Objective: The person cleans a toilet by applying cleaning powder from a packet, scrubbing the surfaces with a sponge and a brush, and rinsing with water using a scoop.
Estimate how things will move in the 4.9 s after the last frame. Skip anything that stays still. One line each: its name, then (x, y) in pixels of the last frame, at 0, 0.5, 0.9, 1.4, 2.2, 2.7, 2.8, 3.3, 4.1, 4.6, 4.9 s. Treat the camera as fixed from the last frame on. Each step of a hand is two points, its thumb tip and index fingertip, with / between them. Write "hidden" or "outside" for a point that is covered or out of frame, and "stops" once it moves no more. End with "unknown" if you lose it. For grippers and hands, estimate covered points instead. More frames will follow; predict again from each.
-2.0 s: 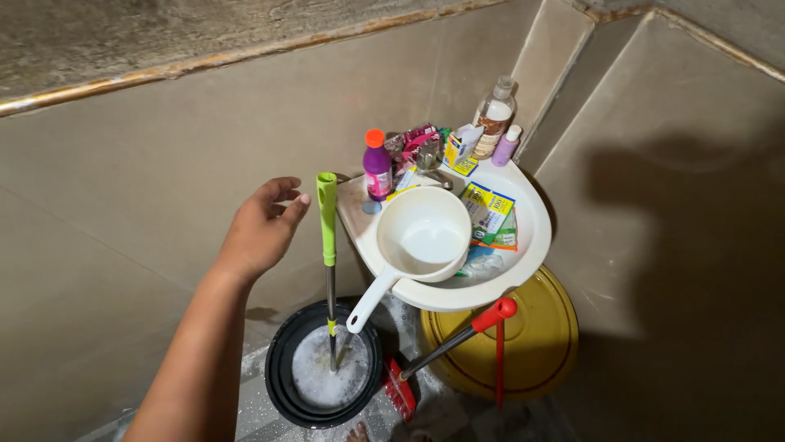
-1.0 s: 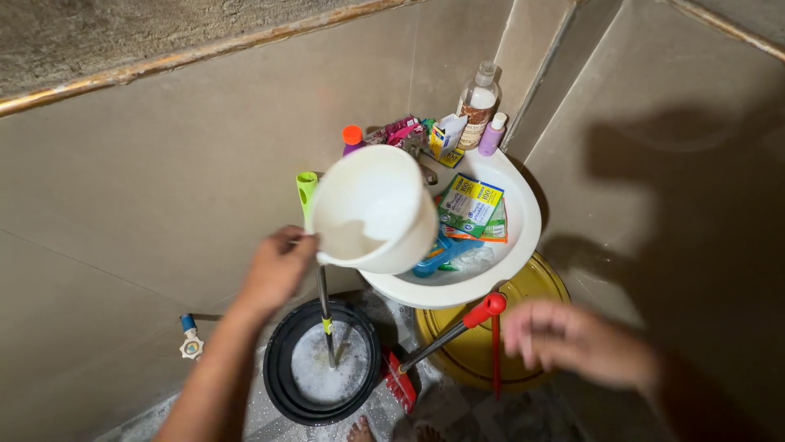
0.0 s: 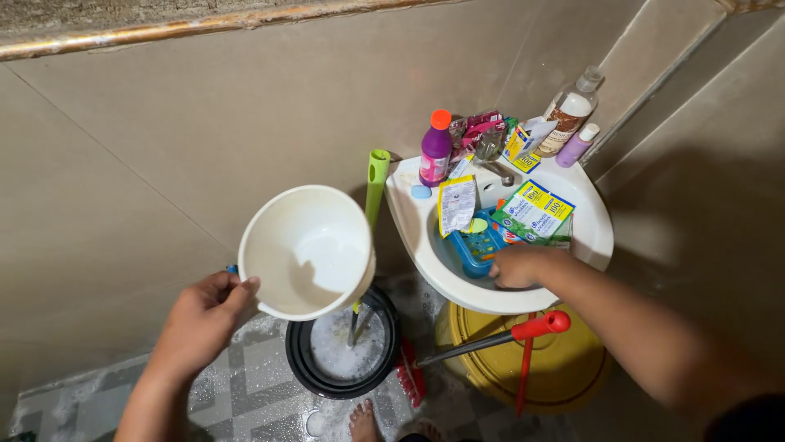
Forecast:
white plastic water scoop: (307, 253) (320, 255) (321, 258) (327, 257) (315, 266) (354, 250) (363, 248) (389, 217) (515, 216) (540, 185) (540, 185)
yellow scrub brush: hidden hidden hidden hidden (485, 290) (560, 267) (578, 253) (508, 249) (618, 257) (623, 340) (617, 318)
yellow-edged white cleaning powder packet: (456, 204) (456, 204) (456, 204) (456, 204) (456, 204) (456, 204) (456, 204) (456, 204) (456, 204) (471, 172) (458, 184)
blue plastic soap dish: (483, 243) (449, 250) (465, 247) (476, 255) (488, 254) (487, 240) stops
left hand: (253, 280)/(254, 296) (268, 279)/(268, 297) (269, 279)/(269, 297) (275, 275)/(274, 293) (261, 285)/(263, 301) (298, 264)/(296, 277) (306, 259)/(303, 273) (332, 230)/(322, 243) (463, 221)/(457, 232) (439, 205)/(440, 184) (430, 188)/(428, 182)
right hand: (498, 286)/(494, 279) (476, 279)/(470, 257) (486, 275)/(483, 258) (487, 293)/(479, 273) (499, 297)/(482, 279) (577, 269)/(580, 251) (593, 244)/(600, 227) (506, 265)/(493, 213) (588, 222)/(590, 188) (606, 309)/(607, 268) (613, 284)/(621, 246)

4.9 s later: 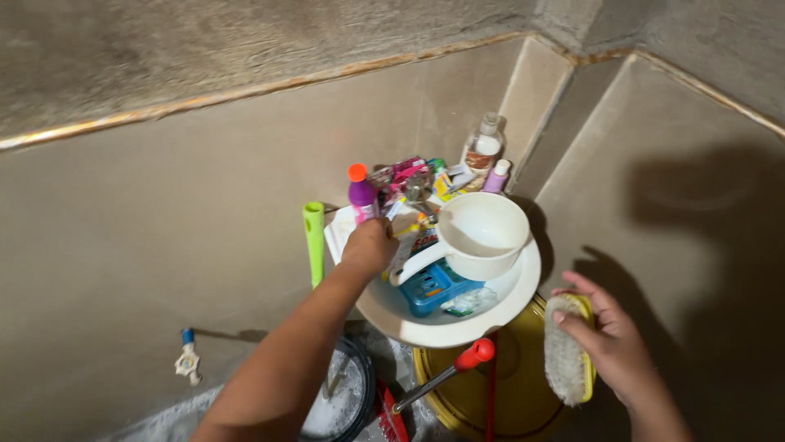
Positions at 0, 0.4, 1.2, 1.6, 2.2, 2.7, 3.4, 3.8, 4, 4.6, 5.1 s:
yellow scrub brush: (569, 347) (466, 324) outside outside outside outside outside outside outside outside outside
yellow-edged white cleaning powder packet: (397, 243) (259, 346) outside outside outside outside hidden hidden hidden hidden hidden
left hand: (392, 242)/(390, 235) (287, 274)/(284, 274) outside outside outside outside unknown
right hand: (559, 315)/(564, 278) (452, 256)/(431, 253) outside outside outside outside outside outside outside outside outside

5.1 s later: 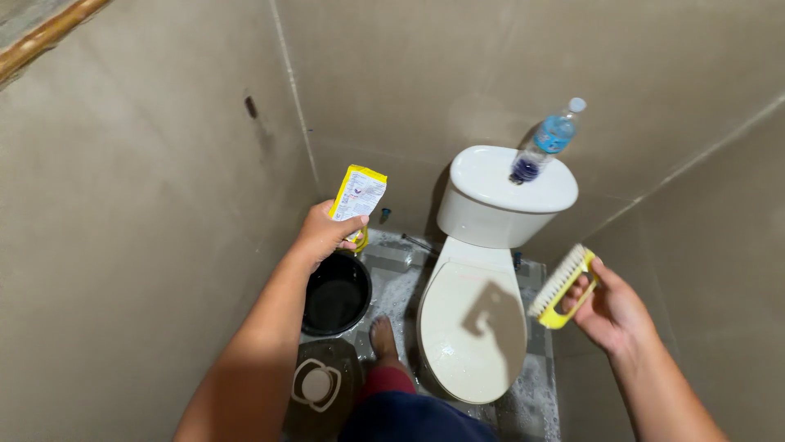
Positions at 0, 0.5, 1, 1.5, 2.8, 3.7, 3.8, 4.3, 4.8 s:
yellow scrub brush: (564, 287) (627, 196) outside outside outside (497, 316) (491, 304) (466, 268) (469, 280)
yellow-edged white cleaning powder packet: (358, 196) (378, 204) (587, 243) (678, 340) (526, 135) (452, 100) (422, 99) (311, 175) (282, 190)
clear plastic bottle with blue label: (547, 142) (547, 142) (547, 142) (547, 142) (494, 159) (446, 115) (415, 113) (359, 133) (319, 147)
left hand: (365, 220)/(360, 210) (383, 225)/(378, 217) (576, 260)/(577, 254) (662, 345)/(663, 347) (519, 147)/(518, 114) (443, 105)/(455, 100) (417, 104)/(430, 101) (309, 178)/(309, 166) (287, 191)/(278, 184)
right hand: (596, 259)/(585, 268) (646, 174)/(638, 176) outside outside outside (523, 307)/(510, 306) (515, 293)/(501, 293) (485, 252)/(473, 256) (486, 263)/(474, 271)

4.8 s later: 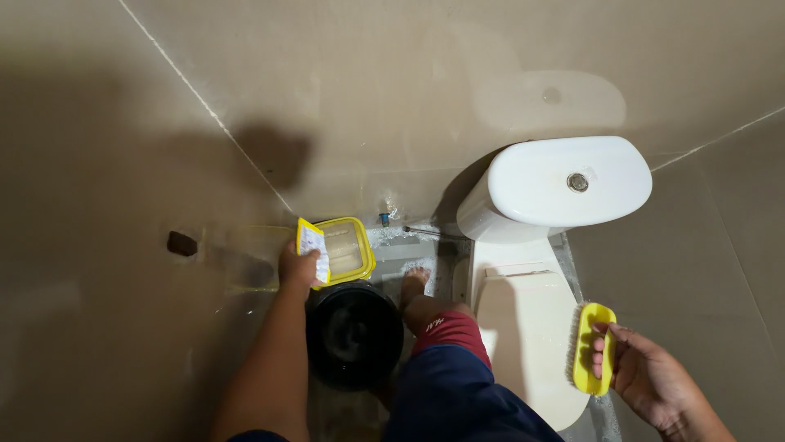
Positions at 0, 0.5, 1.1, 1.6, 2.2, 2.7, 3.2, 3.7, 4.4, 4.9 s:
yellow scrub brush: (592, 349) (595, 352) (603, 402) (597, 316) (579, 212) (560, 188) (518, 194) (495, 205) (511, 204) (558, 196)
yellow-edged white cleaning powder packet: (313, 250) (295, 214) (355, 206) (542, 176) (550, 153) (568, 139) (586, 130) (582, 133) stops
clear plastic bottle with blue label: (353, 207) (311, 211) (344, 256) hidden hidden hidden hidden hidden hidden hidden
left hand: (320, 252)/(304, 243) (305, 213)/(293, 210) (362, 210)/(358, 209) (547, 179)/(540, 177) (545, 149)/(545, 149) (567, 140)/(553, 144) (586, 122)/(584, 132) (583, 128)/(580, 137) (579, 130)/(568, 146) (580, 129)/(578, 139)
right hand: (614, 327)/(594, 332) (619, 329)/(597, 334) (636, 386)/(612, 383) (613, 298)/(607, 302) (580, 197)/(578, 205) (553, 184)/(566, 193) (509, 194)/(513, 200) (488, 207)/(496, 203) (505, 205)/(510, 201) (541, 200)/(547, 207)

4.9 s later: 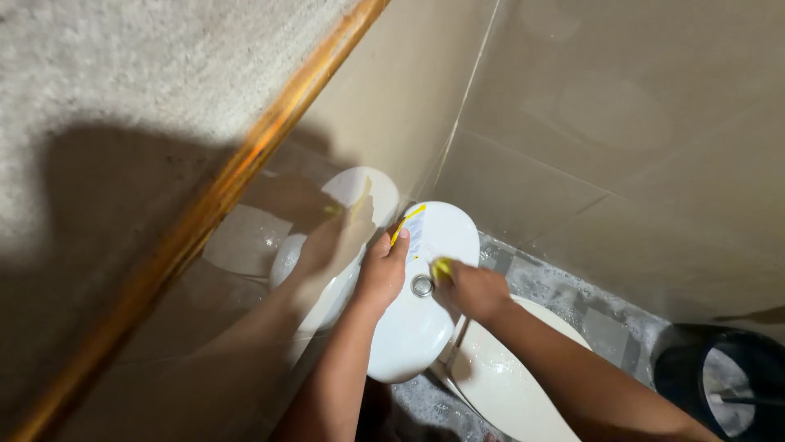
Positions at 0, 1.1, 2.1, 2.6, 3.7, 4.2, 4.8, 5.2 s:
yellow scrub brush: (443, 274) (418, 262) outside outside outside outside outside outside
yellow-edged white cleaning powder packet: (411, 230) (411, 223) outside outside outside outside outside outside
left hand: (405, 231)/(409, 226) (404, 226)/(411, 210) (717, 416)/(707, 420) outside outside outside outside outside
right hand: (435, 298)/(444, 289) (413, 274)/(420, 270) outside outside outside outside outside outside

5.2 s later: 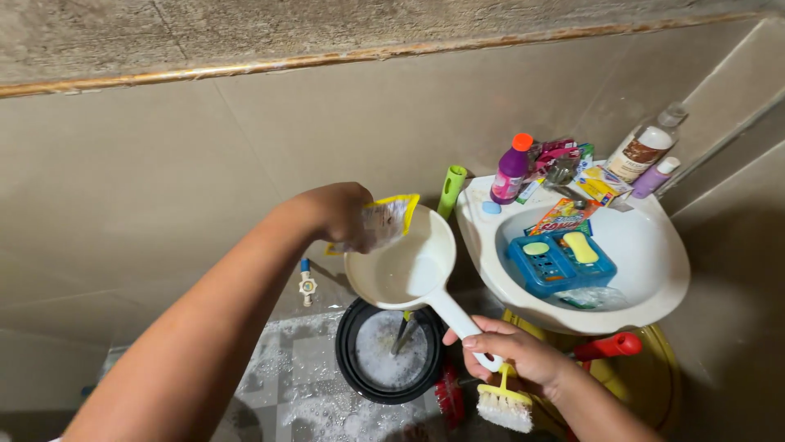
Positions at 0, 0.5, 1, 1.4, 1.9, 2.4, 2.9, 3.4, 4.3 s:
white plastic water scoop: (401, 259) (398, 261) (400, 253) (401, 245) (406, 248) (417, 269) (375, 285) (115, 397) outside
yellow scrub brush: (504, 403) (508, 413) (512, 407) (512, 398) (516, 402) (509, 408) (471, 400) outside outside
yellow-edged white cleaning powder packet: (379, 223) (390, 234) (396, 230) (392, 229) (396, 226) (513, 202) (512, 259) hidden hidden
left hand: (361, 250)/(361, 221) (371, 243)/(378, 227) (388, 244)/(385, 223) (392, 241)/(385, 223) (390, 236)/(386, 220) (514, 204)/(506, 209) (419, 238)/(424, 252) (189, 399)/(228, 387) outside
right hand: (470, 344)/(451, 343) (472, 349)/(451, 349) (474, 346)/(452, 345) (476, 339)/(453, 336) (480, 342)/(457, 339) (477, 351)/(455, 350) (435, 353)/(415, 352) outside/(244, 441) outside

